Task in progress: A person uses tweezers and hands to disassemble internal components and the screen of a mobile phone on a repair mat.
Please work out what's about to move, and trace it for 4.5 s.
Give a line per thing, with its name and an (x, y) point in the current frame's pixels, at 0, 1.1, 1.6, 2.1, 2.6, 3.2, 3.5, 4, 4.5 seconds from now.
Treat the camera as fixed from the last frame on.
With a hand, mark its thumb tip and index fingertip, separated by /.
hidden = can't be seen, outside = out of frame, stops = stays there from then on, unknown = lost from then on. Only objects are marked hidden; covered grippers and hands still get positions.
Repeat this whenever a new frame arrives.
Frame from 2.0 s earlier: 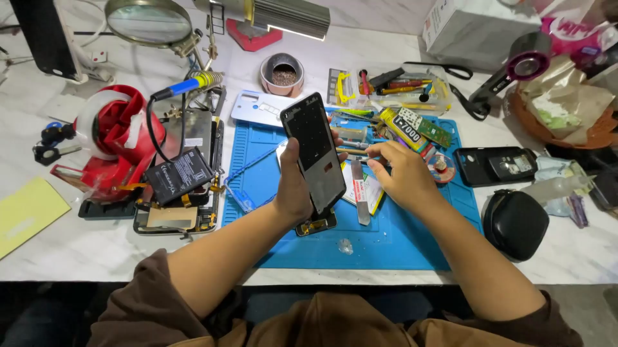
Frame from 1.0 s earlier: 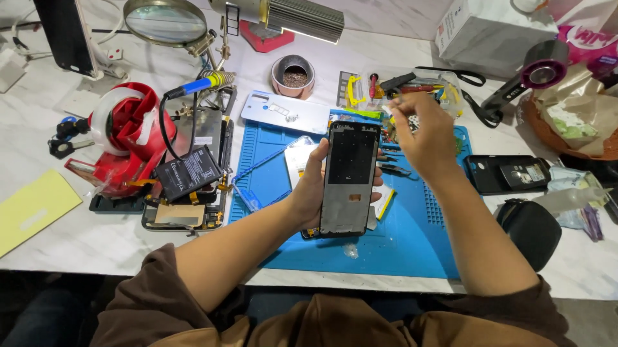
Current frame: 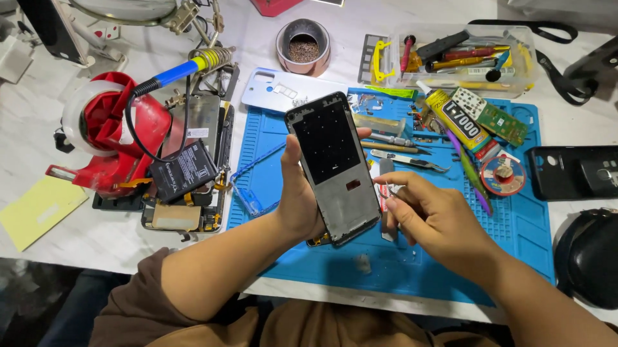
black and grey phone frame: (334, 169) (326, 165) (325, 164) (326, 163) (330, 167) (336, 169) (338, 173) (343, 177) (358, 197)
thin metal tweezers: (402, 200) (395, 208) (395, 209) (391, 208) (390, 206) (394, 204) (395, 200) (397, 197) (412, 186)
left hand: (288, 136)/(368, 131) (282, 128)/(361, 129) (281, 127)/(359, 130) (283, 128)/(360, 130) (287, 132)/(365, 133) (296, 135)/(373, 139) (303, 139)/(376, 144) (307, 141)/(379, 148) (328, 152)/(396, 171)
right hand: (391, 200)/(374, 184) (388, 216)/(369, 178) (388, 218)/(369, 176) (383, 213)/(364, 176) (381, 210)/(366, 183) (378, 204)/(369, 181) (378, 203)/(373, 185) (381, 197)/(375, 176) (396, 183)/(400, 159)

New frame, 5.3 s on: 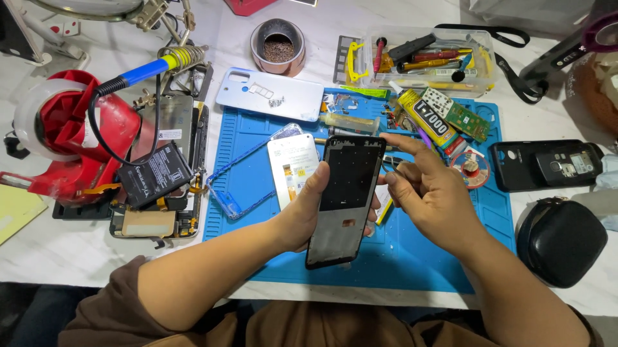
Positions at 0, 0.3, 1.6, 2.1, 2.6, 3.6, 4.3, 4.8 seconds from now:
left hand: (323, 166)/(384, 181) (325, 164)/(388, 185) (322, 166)/(379, 179) (324, 171)/(378, 178) (326, 179)/(380, 182) (325, 182)/(381, 184) (334, 180)/(384, 189) (330, 157)/(387, 200)
right hand: (390, 174)/(382, 138) (393, 173)/(385, 144) (384, 184)/(380, 135) (388, 186)/(381, 137) (391, 184)/(385, 141) (392, 187)/(385, 144) (399, 176)/(389, 150) (400, 174)/(390, 155)

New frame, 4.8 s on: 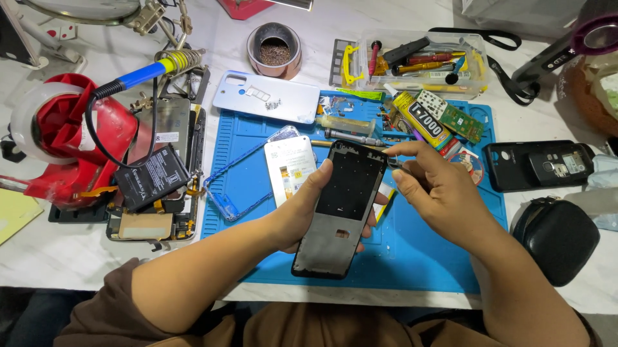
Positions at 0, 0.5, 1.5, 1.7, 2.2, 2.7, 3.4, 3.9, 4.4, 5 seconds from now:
black and grey phone frame: (340, 210) (338, 213) (345, 219) (342, 210) (341, 210) (343, 210) (346, 215) (350, 219) (359, 218) (375, 242)
thin metal tweezers: (406, 170) (411, 174) (427, 159) (423, 173) (415, 175) (413, 177) (406, 175) (403, 175) (404, 181) (412, 156)
left hand: (327, 159)/(384, 201) (330, 155)/(386, 209) (330, 170)/(390, 220) (322, 161)/(389, 206) (321, 161)/(389, 205) (323, 165)/(388, 205) (325, 171)/(386, 213) (339, 184)/(383, 213) (334, 216)/(381, 207) (361, 292)/(389, 212)
right hand: (397, 175)/(387, 157) (399, 178)/(388, 161) (418, 162)/(416, 138) (414, 175)/(410, 150) (404, 177)/(393, 158) (403, 180)/(393, 157) (399, 172)/(388, 154) (392, 175)/(382, 156) (396, 181)/(385, 160) (402, 157)/(397, 147)

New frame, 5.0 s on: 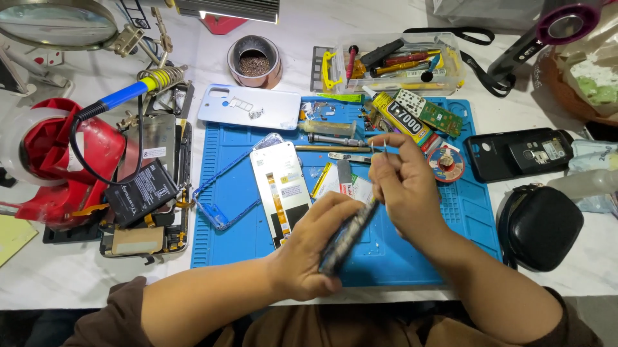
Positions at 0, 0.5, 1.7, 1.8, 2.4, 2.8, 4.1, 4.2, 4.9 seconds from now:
black and grey phone frame: (348, 238) (329, 220) (324, 219) (326, 220) (325, 221) (325, 221) (327, 231) (328, 231) (326, 223)
thin metal tweezers: (385, 154) (378, 171) (379, 172) (379, 172) (381, 172) (380, 173) (389, 180) stops
left hand: (332, 286)/(364, 209) (297, 188)/(363, 199) (289, 182)/(364, 202) (291, 186)/(364, 203) (288, 188)/(364, 203) (289, 188)/(364, 204) (297, 186)/(374, 226) (298, 185)/(373, 227) (291, 181)/(368, 209)
right hand: (376, 156)/(371, 146) (372, 175)/(358, 151) (369, 176)/(357, 153) (370, 176)/(359, 153) (372, 177)/(359, 156) (371, 178)/(358, 158) (379, 184)/(372, 177) (380, 185)/(372, 176) (380, 180)/(368, 167)

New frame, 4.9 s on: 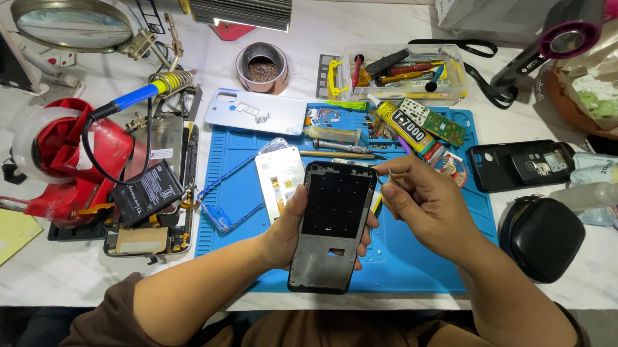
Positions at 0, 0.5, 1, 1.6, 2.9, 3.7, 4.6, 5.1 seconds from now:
thin metal tweezers: (395, 183) (398, 186) (402, 190) (400, 195) (400, 187) stops
left hand: (299, 185)/(374, 215) (303, 193)/(379, 233) (307, 198)/(377, 240) (311, 195)/(374, 241) (296, 190)/(368, 228) (298, 190)/(368, 229) (295, 191)/(368, 228) (296, 196)/(370, 237)
right hand: (387, 187)/(375, 173) (390, 192)/(378, 182) (395, 196)/(384, 189) (388, 199)/(378, 198) (391, 191)/(372, 183) (391, 189)/(374, 183) (391, 191)/(372, 182) (393, 194)/(376, 187)

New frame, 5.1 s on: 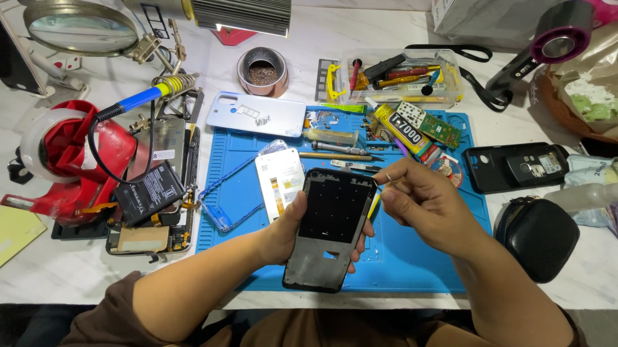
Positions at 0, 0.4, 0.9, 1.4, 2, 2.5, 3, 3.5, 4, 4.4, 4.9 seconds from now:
black and grey phone frame: (329, 231) (331, 238) (327, 223) (325, 215) (330, 217) stops
thin metal tweezers: (395, 186) (395, 194) (391, 188) (376, 169) (370, 167) (368, 166) (367, 166) (366, 172) (368, 167) stops
left hand: (294, 193)/(366, 233) (301, 195)/(370, 244) (293, 176)/(368, 217) (290, 182)/(365, 198) (304, 192)/(365, 201) (312, 197)/(364, 205) (313, 206)/(363, 205) (310, 198)/(363, 211) (306, 193)/(359, 209) (312, 198)/(360, 208) (317, 204)/(360, 202)
right hand: (388, 191)/(372, 184) (384, 200)/(375, 198) (382, 195)/(377, 177) (376, 176)/(371, 162) (384, 170)/(375, 163) (386, 170)/(371, 161) (394, 171)/(368, 158) (394, 175)/(370, 172) (397, 170)/(376, 167) (386, 168)/(375, 168) (387, 171)/(373, 162)

